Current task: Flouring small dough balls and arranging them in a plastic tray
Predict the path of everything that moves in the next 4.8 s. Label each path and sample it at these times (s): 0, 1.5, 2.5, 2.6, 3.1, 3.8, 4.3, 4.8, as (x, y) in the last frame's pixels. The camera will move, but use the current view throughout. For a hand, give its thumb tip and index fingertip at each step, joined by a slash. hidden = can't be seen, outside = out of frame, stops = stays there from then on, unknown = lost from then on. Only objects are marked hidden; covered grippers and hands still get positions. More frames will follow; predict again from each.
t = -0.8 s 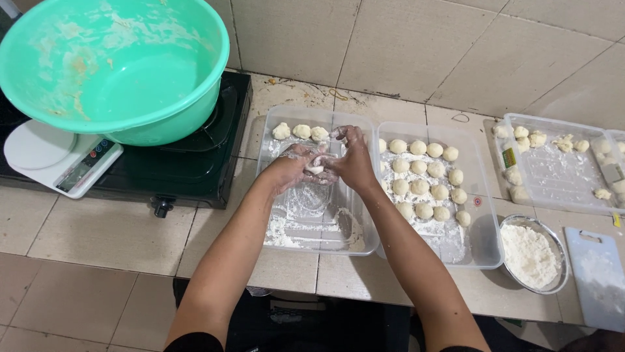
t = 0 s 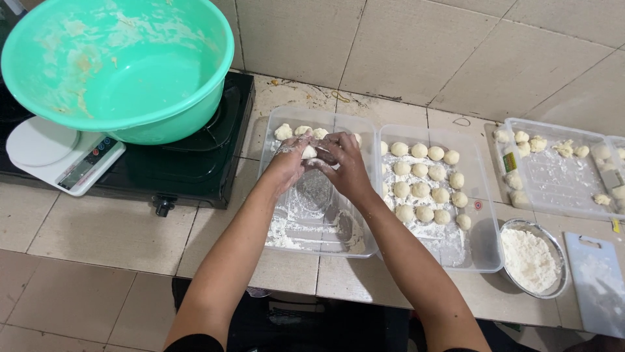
small floured dough ball: (309, 153) (313, 170) (311, 154) (312, 157) (310, 153) (316, 149) (314, 163) (307, 146)
left hand: (310, 134)/(314, 142) (324, 146)/(336, 170) (303, 130)/(320, 137) (309, 140)/(316, 142) (315, 143)/(320, 146) (313, 136)/(323, 144) (317, 135)/(332, 153) (305, 138)/(314, 145)

